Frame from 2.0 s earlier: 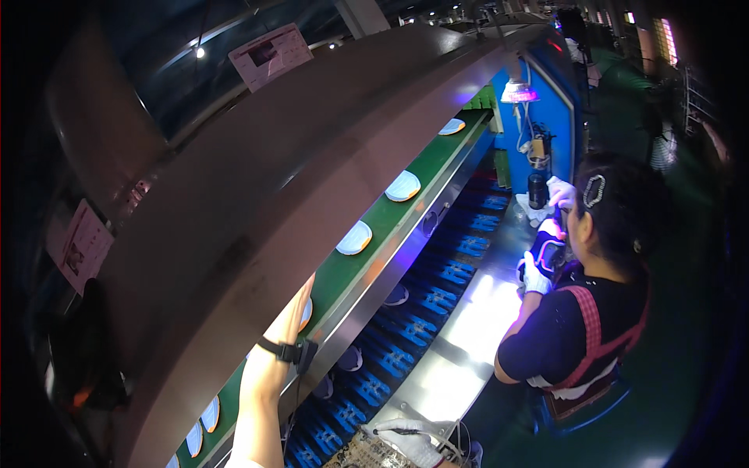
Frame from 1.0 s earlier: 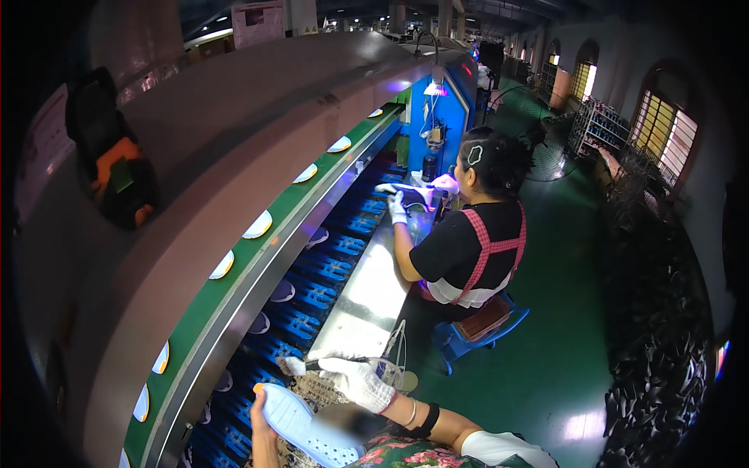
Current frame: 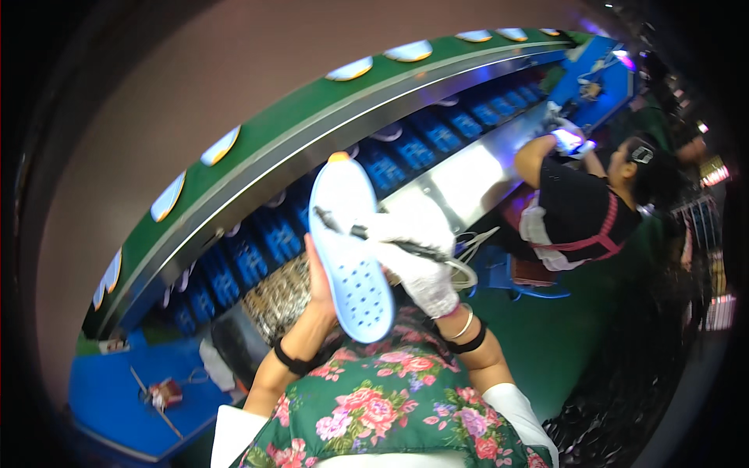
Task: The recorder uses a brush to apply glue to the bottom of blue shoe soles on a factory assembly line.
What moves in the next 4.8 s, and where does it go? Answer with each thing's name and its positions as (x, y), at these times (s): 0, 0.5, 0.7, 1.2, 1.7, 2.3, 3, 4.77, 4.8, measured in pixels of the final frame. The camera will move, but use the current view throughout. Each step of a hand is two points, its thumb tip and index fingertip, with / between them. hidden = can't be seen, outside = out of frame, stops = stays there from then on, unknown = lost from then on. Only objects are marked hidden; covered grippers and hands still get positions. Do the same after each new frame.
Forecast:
glue brush: (357, 232) (361, 207) (328, 205) (321, 223) (298, 254) (309, 268) (310, 297) (362, 264) (364, 262)
blue shoe sole with orange tip: (351, 248) (348, 245) (346, 246) (332, 253) (319, 250) (307, 244) (289, 226) (334, 252) (333, 252)
left hand: (296, 238)/(358, 228) (300, 246)/(355, 226) (301, 247)/(353, 227) (289, 251)/(339, 229) (297, 268)/(336, 246) (256, 244)/(333, 237) (241, 232)/(311, 208) (312, 252)/(340, 250) (304, 250)/(336, 249)
right hand: (377, 256)/(374, 239) (358, 233)/(349, 215) (354, 263)/(338, 252) (346, 266)/(332, 247) (325, 293)/(308, 281) (333, 303)/(319, 296) (330, 322)/(322, 312) (372, 278)/(367, 270) (372, 281)/(367, 272)

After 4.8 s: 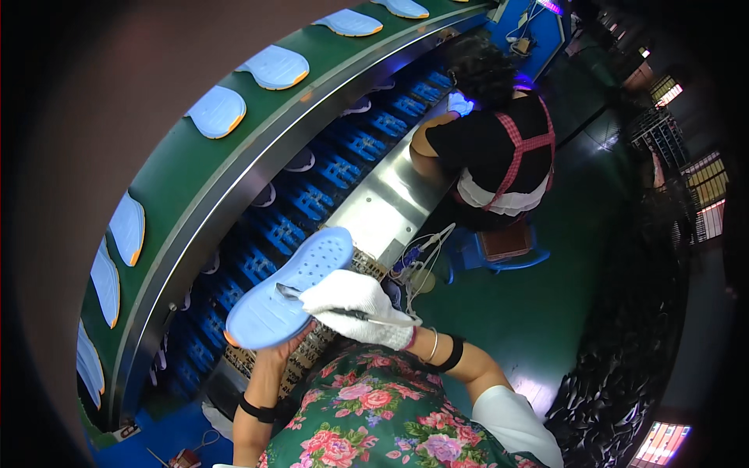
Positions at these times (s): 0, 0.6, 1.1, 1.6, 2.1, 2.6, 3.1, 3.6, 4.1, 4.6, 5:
glue brush: (304, 296) (300, 271) (274, 283) (275, 257) (259, 300) (264, 279) (278, 307) (280, 316) (281, 315) (288, 328) (277, 345)
blue shoe sole with orange tip: (289, 289) (302, 282) (308, 285) (283, 268) (250, 244) (245, 239) (263, 216) (266, 233) (288, 234) (302, 244) (299, 227)
left hand: (260, 296)/(291, 285) (260, 294)/(319, 270) (279, 303)/(322, 278) (252, 284)/(297, 261) (226, 272)/(284, 241) (211, 258)/(268, 227) (220, 235)/(288, 209) (216, 239)/(287, 216) (231, 236)/(293, 226) (257, 241)/(294, 223) (239, 226)/(292, 216)
right hand: (320, 313)/(311, 306) (324, 295)/(313, 286) (306, 316)/(289, 311) (300, 284)/(290, 276) (288, 331)/(270, 322) (285, 307)/(274, 299) (302, 331)/(292, 329) (305, 328)/(298, 323) (310, 338)/(299, 334) (320, 351)/(302, 352) (307, 359)/(294, 359)

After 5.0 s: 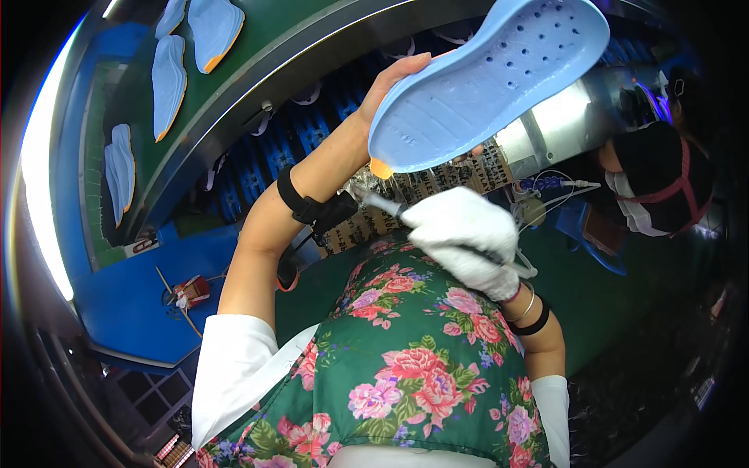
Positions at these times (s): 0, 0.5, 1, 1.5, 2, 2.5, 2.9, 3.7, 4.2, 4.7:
glue brush: (396, 211) (515, 119) (564, 162) (593, 164) (591, 139) (569, 119) (569, 123) (560, 120) (553, 127) (545, 107)
blue shoe sole with orange tip: (486, 88) (464, 119) (495, 63) (627, 1) hidden hidden hidden hidden hidden hidden
left hand: (409, 47)/(480, 71) (424, 92)/(482, 122) (445, 48)/(503, 64) outside/(630, 10) unknown
right hand: (421, 245)/(411, 240) (523, 146)/(524, 136) (570, 184)/(579, 175) (602, 180)/(606, 171) (596, 150)/(597, 143) (574, 131)/(575, 123) (575, 134)/(576, 129) (565, 131)/(566, 125) (558, 138)/(559, 132) (550, 116)/(551, 111)

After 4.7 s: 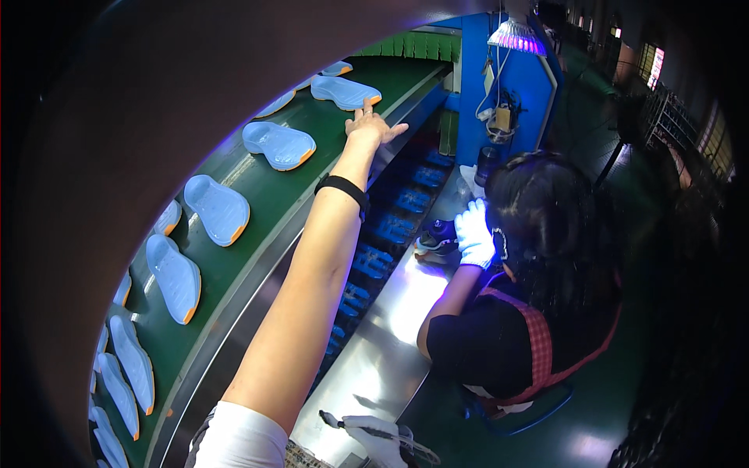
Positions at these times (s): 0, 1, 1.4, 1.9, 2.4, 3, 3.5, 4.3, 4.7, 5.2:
glue brush: (342, 424) (317, 437) (292, 466) outside outside outside outside outside outside outside
blue shoe sole with orange tip: (345, 92) (318, 117) (156, 395) outside outside outside outside outside outside outside
left hand: (408, 127)/(379, 116) (318, 132)/(305, 118) (188, 387)/(180, 363) (154, 465)/(153, 453) outside outside outside outside outside outside
right hand: (352, 428)/(351, 420) (322, 441)/(318, 434) outside/(288, 462) outside outside outside outside outside outside outside

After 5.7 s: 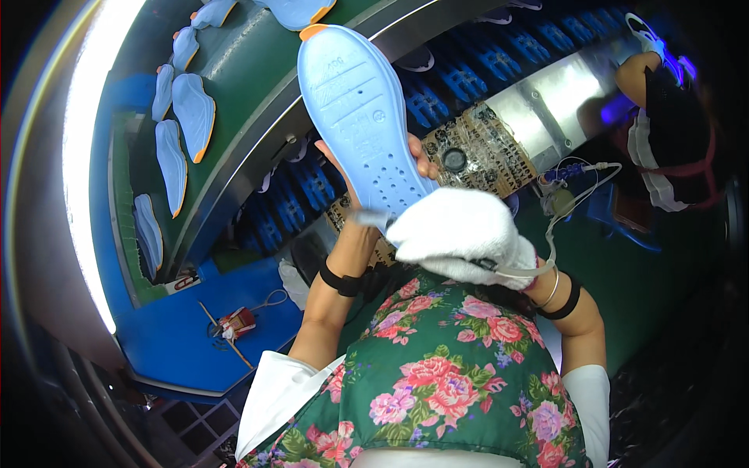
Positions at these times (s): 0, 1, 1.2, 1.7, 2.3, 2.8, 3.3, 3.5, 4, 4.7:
glue brush: (384, 222) (395, 255) (398, 228) (456, 150) (464, 168) (495, 120) (480, 169) (521, 144) (503, 209) (478, 230)
blue shoe sole with orange tip: (365, 131) (434, 136) (448, 145) (421, 148) (439, 152) (467, 150) (467, 176) (472, 179) (478, 158) (461, 127)
left hand: (310, 151)/(405, 148) (361, 106)/(432, 115) (389, 103)/(443, 123) (392, 144)/(431, 143) (372, 157)/(437, 148) (401, 155)/(496, 151) (406, 180)/(485, 175) (423, 193)/(486, 181) (434, 167)/(506, 156) (416, 154)/(514, 134)
right hand: (418, 257)/(401, 250) (431, 289)/(414, 281) (432, 259)/(418, 258) (474, 174)/(469, 160) (477, 208)/(477, 190) (514, 178)/(513, 155) (503, 216)/(499, 206) (522, 206)/(522, 189) (517, 249)/(521, 248) (498, 264)/(500, 263)

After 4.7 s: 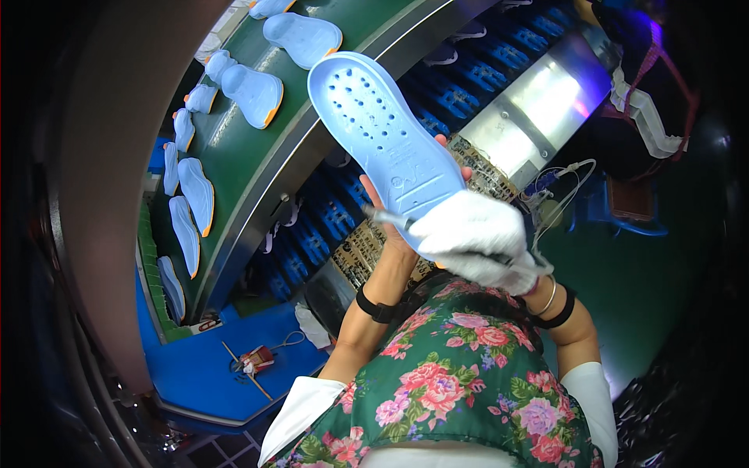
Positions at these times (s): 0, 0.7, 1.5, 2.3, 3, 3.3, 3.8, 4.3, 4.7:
glue brush: (401, 223) (412, 220) (409, 194) (397, 214) (466, 93) (417, 198) (431, 208) (445, 148) (424, 234)
blue shoe sole with orange tip: (386, 150) (386, 133) (401, 133) (410, 126) (435, 169) (417, 156) (404, 120) (409, 120) (401, 120)
left hand: (353, 180)/(440, 142) (336, 156)/(412, 115) (332, 134)/(417, 113) (344, 125)/(420, 112) (386, 166)/(453, 163) (376, 156)/(439, 149) (356, 136)/(428, 112) (362, 137)/(433, 107) (351, 134)/(423, 114)
right hand: (434, 252)/(428, 248) (435, 234)/(428, 228) (437, 225)/(424, 218) (425, 251)/(416, 244) (482, 124)/(472, 112) (443, 230)/(424, 224) (448, 222)/(443, 216) (465, 165)/(459, 146) (438, 240)/(437, 231)

